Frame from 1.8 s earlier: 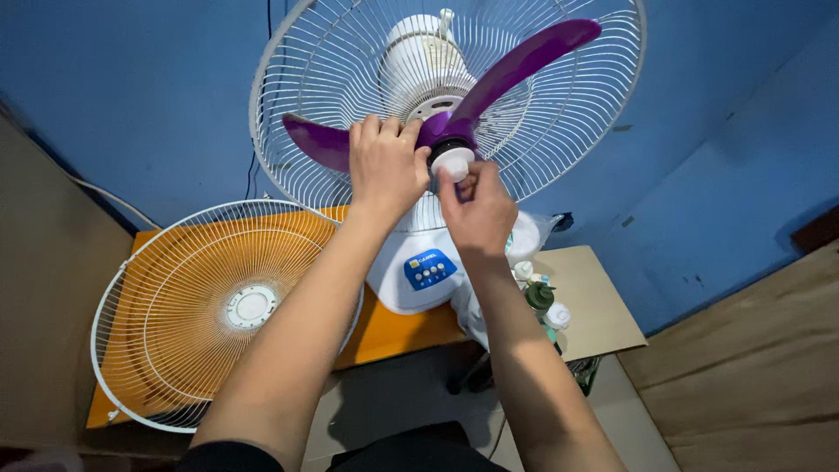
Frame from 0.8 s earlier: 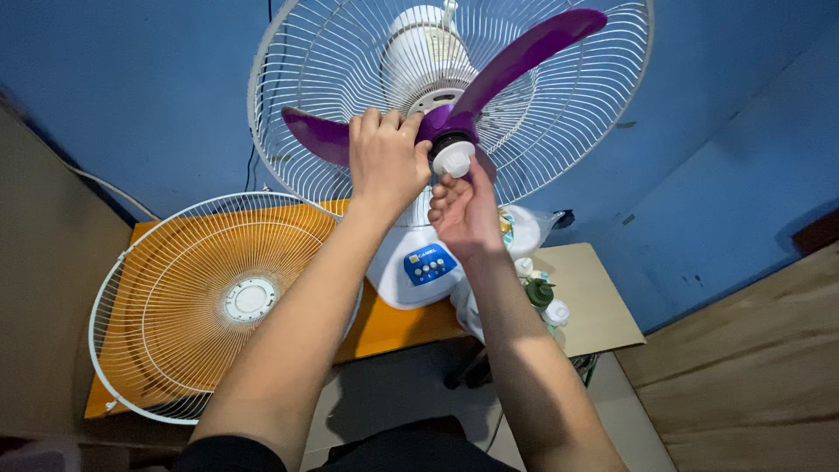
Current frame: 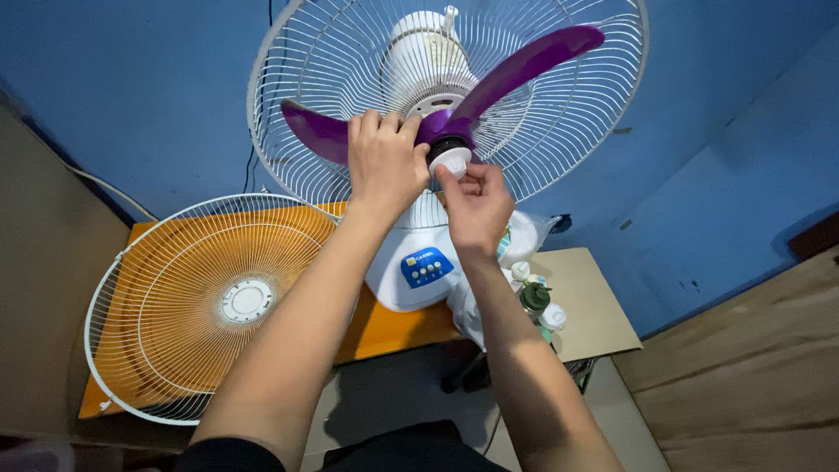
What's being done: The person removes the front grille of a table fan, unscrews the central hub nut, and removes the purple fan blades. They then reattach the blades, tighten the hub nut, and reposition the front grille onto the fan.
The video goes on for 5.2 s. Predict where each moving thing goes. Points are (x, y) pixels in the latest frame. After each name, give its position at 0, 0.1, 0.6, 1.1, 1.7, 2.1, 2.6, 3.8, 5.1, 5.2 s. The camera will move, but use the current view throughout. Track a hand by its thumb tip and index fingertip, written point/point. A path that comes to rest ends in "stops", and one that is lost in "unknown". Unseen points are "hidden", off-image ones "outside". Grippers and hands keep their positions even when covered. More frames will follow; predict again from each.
white hub cap nut: (451, 163) (451, 164) (452, 166) (439, 209) (353, 219) (275, 299) (281, 322) stops
black round retaining nut: (447, 144) (447, 144) (447, 144) (447, 144) (447, 144) (447, 144) (447, 144) (470, 156) stops
left hand: (426, 149)/(416, 118) (427, 149)/(417, 118) (428, 150)/(420, 119) (429, 148)/(419, 118) (364, 230)/(355, 207) (280, 296)/(273, 288) (335, 223)/(324, 204) (450, 158)/(445, 116) (443, 160)/(425, 139) (443, 161)/(426, 140)
right hand: (442, 170)/(462, 172) (447, 167)/(460, 172) (444, 175)/(463, 177) (458, 205)/(442, 210) (390, 229)/(374, 232) (404, 230)/(399, 226) (479, 178)/(502, 155) (466, 164)/(473, 137) (475, 160)/(477, 135) (474, 156)/(475, 138)

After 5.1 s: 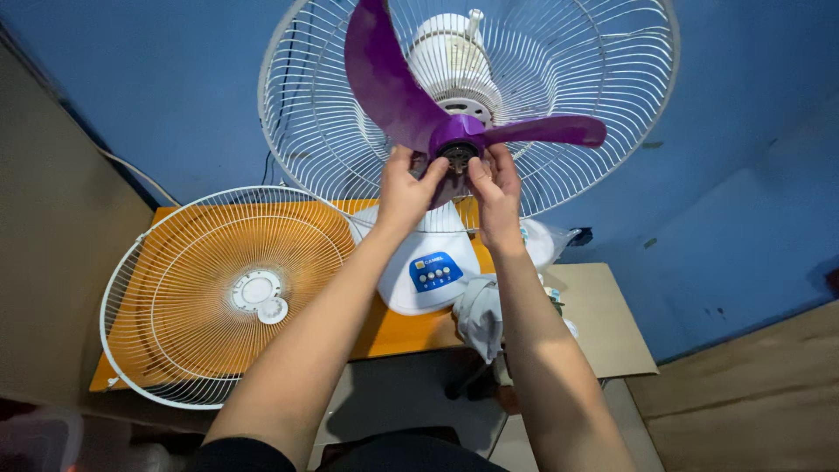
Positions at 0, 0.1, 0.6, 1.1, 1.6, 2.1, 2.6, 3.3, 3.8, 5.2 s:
left hand: (443, 162)/(427, 140) (443, 162)/(429, 141) (447, 164)/(430, 144) (442, 180)/(429, 165) (450, 165)/(431, 156) (436, 149)/(427, 155) (437, 149)/(427, 153) (437, 149)/(421, 168) (436, 150)/(422, 164) (443, 180)/(431, 166)
right hand: (475, 164)/(480, 140) (475, 160)/(478, 142) (468, 160)/(476, 147) (477, 152)/(482, 133) (480, 156)/(481, 145) (445, 177)/(474, 161) (454, 182)/(481, 156) (455, 191)/(471, 187) (451, 189)/(481, 164) (460, 193)/(478, 185)

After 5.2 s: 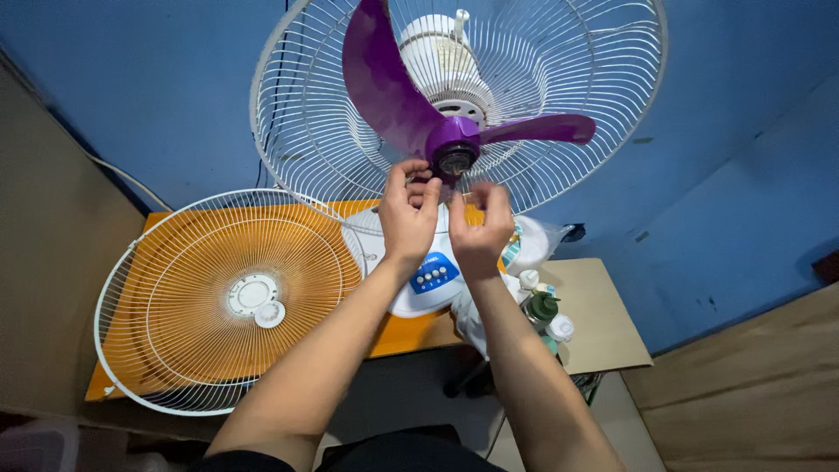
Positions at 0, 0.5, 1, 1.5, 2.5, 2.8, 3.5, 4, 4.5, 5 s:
left hand: (438, 179)/(425, 165) (441, 180)/(426, 166) (440, 176)/(428, 162) (432, 174)/(427, 152) (430, 175)/(426, 155) (432, 170)/(433, 147) (416, 171)/(413, 155) (420, 171)/(407, 148) (422, 164)/(428, 149) (420, 153)/(413, 130)
right hand: (455, 192)/(473, 183) (462, 191)/(486, 158) (455, 186)/(479, 154) (461, 187)/(482, 154) (465, 167)/(478, 150) (463, 170)/(478, 151) (445, 185)/(458, 148) (474, 156)/(439, 187) (444, 182)/(457, 141) (454, 156)/(448, 177)

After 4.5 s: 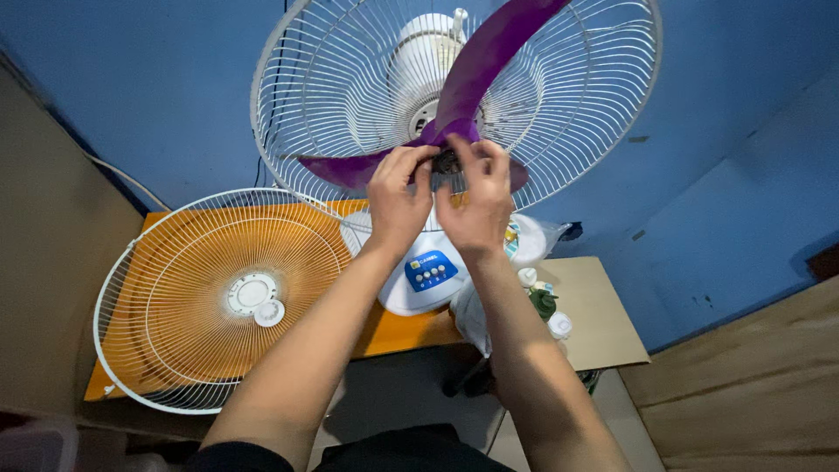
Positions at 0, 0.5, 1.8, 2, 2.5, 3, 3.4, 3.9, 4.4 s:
left hand: (427, 163)/(434, 148) (425, 152)/(418, 129) (410, 148)/(421, 128) stops
right hand: (449, 182)/(463, 141) (459, 155)/(453, 176) (486, 159)/(440, 176) (484, 155)/(457, 175) (434, 164)/(474, 164) (483, 164)/(447, 183) (439, 167)/(475, 144) (483, 156)/(431, 178) (439, 164)/(475, 143)

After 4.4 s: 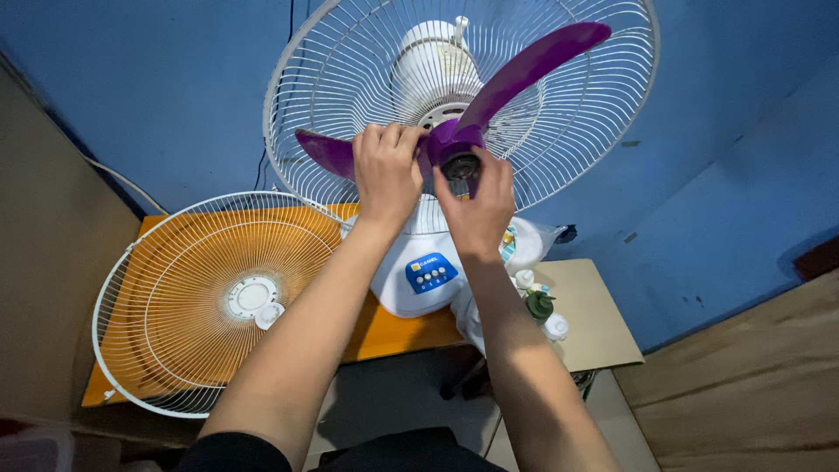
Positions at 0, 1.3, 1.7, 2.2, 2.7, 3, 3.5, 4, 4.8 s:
left hand: (414, 150)/(422, 131) (413, 151)/(425, 130) (415, 152)/(426, 130) (415, 152)/(424, 131) (415, 150)/(424, 128) (437, 159)/(439, 146) (431, 161)/(426, 130) (435, 155)/(429, 124) (437, 155)/(429, 132)
right hand: (441, 168)/(477, 147) (469, 153)/(456, 181) (493, 168)/(462, 181) (441, 171)/(478, 158) (483, 162)/(439, 180) (488, 165)/(469, 177) (441, 167)/(477, 150) (488, 157)/(437, 177) (480, 153)/(450, 159)

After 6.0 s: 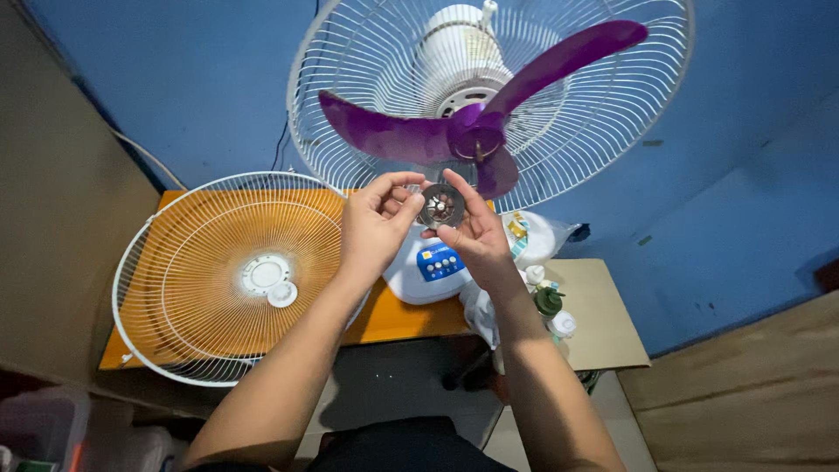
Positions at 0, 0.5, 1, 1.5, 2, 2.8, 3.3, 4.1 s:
black round retaining nut: (440, 206) (392, 214) (349, 223) (221, 275) (259, 296) (258, 308) stops
purple fan blades: (475, 134) (475, 134) (475, 134) (475, 134) (475, 134) (475, 134) (492, 128) (485, 125)
left hand: (420, 197)/(422, 178) (380, 210)/(380, 201) (337, 218)/(342, 214) (216, 279)/(213, 284) (254, 297)/(246, 293) (327, 213)/(322, 213) (478, 171)/(469, 127) (462, 148)/(458, 102)
right hand: (442, 231)/(447, 172) (417, 204)/(406, 233) (371, 211)/(360, 233) (352, 228)/(346, 232) (362, 233)/(352, 234) (405, 224)/(406, 227) (515, 160)/(523, 143) (489, 151)/(474, 161)

